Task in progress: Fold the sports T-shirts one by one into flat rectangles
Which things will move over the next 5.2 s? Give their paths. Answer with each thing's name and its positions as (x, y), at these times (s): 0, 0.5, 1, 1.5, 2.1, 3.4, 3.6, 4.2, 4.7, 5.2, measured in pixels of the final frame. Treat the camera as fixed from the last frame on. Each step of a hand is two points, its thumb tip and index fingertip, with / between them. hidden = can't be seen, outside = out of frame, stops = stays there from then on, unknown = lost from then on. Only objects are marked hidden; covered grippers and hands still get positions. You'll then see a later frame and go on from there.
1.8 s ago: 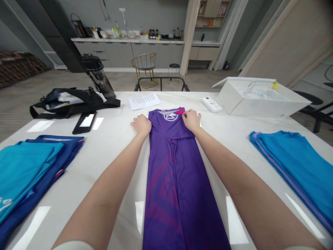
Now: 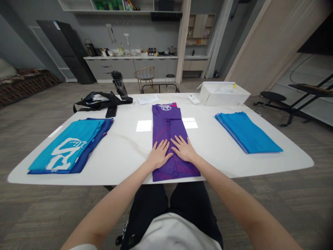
purple sports T-shirt: (171, 137) (171, 137) (171, 137) (170, 135) (169, 128) (168, 119) stops
right hand: (172, 148)/(171, 139) (179, 171)/(173, 163) (199, 166)/(193, 167) (194, 152)/(192, 156) (177, 121)/(182, 123) (174, 103)/(176, 100) (166, 104)/(165, 102) (172, 106)/(173, 102) (173, 111)/(176, 108) (170, 119)/(173, 115)

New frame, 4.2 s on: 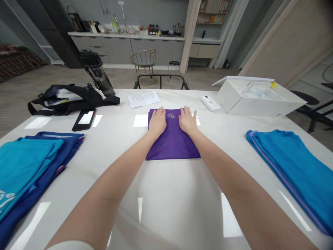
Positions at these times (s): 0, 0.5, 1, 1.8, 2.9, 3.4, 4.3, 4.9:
purple sports T-shirt: (173, 134) (173, 134) (173, 134) (173, 134) (170, 146) (178, 221) (175, 200) (214, 183)
left hand: (164, 119)/(166, 110) (165, 129)/(160, 121) (168, 146)/(164, 135) (159, 171)/(154, 156) (136, 186)/(142, 181) outside (153, 165)/(149, 162) (211, 153)/(205, 141)
right hand: (178, 116)/(181, 109) (181, 127)/(185, 120) (176, 143)/(180, 133) (188, 172)/(192, 156) (204, 179)/(202, 178) outside (195, 164)/(202, 167) (296, 178)/(291, 177)

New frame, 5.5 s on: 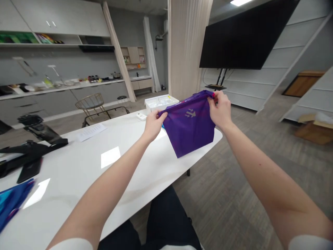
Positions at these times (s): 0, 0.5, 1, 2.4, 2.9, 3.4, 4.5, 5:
purple sports T-shirt: (190, 125) (194, 140) (183, 130) (181, 130) stops
turquoise T-shirt with white print: outside outside outside outside outside outside (27, 196) (112, 165)
left hand: (167, 113)/(167, 115) (178, 132)/(178, 133) (164, 120)/(163, 120) (152, 162)/(155, 161) (62, 205)/(71, 201) outside (83, 170)/(86, 171) (134, 159)/(137, 156)
right hand: (210, 98)/(209, 96) (200, 120)/(199, 119) (181, 110)/(180, 110) (165, 152)/(164, 152) (87, 186)/(88, 189) outside (97, 166)/(102, 166) (159, 147)/(160, 148)

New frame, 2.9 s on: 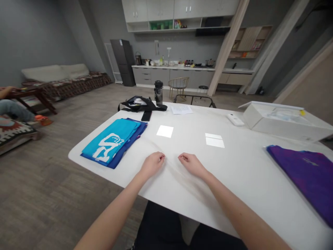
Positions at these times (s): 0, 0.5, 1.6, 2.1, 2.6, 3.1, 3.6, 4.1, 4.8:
turquoise T-shirt with white print: (111, 140) (114, 138) (158, 140) (202, 157) (205, 159) (205, 169) (206, 170) (206, 171) (210, 166)
left hand: (162, 158)/(165, 158) (114, 139)/(112, 137) (185, 145)/(186, 147) (233, 172)/(237, 171) (181, 158)/(183, 156) (180, 180)/(181, 178) (174, 152)/(176, 150) (177, 175)/(172, 179) (189, 153)/(187, 147)
right hand: (179, 158)/(178, 160) (130, 135)/(132, 134) (197, 149)/(198, 153) (271, 183)/(271, 184) (196, 165)/(195, 159) (199, 189)/(197, 186) (185, 156)/(187, 156) (184, 167)/(181, 161) (197, 148)/(197, 148)

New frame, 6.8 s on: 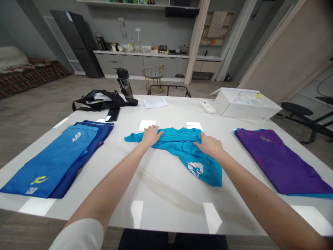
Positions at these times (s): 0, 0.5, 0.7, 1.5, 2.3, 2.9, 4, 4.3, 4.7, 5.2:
turquoise T-shirt with white print: (182, 147) (188, 147) (187, 147) (187, 146) hidden (173, 169) (173, 166) (172, 168) (175, 165) (174, 164)
left hand: (162, 132)/(159, 128) (155, 128)/(155, 127) (157, 126)/(158, 128) (162, 124)/(163, 127) unknown
right hand: (194, 142)/(199, 139) (238, 144)/(233, 140) (206, 141)/(202, 132) (210, 133)/(208, 132) unknown

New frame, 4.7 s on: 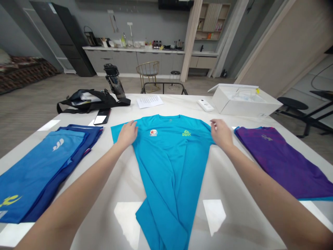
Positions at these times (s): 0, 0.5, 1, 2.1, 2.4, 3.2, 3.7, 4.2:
turquoise T-shirt with white print: (172, 170) (171, 167) (171, 159) (172, 147) (172, 145) (170, 156) (171, 162) (173, 162)
left hand: (138, 127)/(137, 122) (139, 125)/(136, 121) (160, 121)/(157, 116) (168, 158)/(171, 152) (171, 204)/(178, 199) (90, 234)/(101, 224) (135, 237)/(130, 233) (155, 213)/(150, 214)
right hand: (213, 124)/(210, 121) (210, 126)/(212, 123) (181, 122)/(184, 117) (187, 151)/(186, 148) (185, 196)/(179, 194) (245, 223)/(244, 224) (222, 235)/(224, 234) (201, 209)/(205, 209)

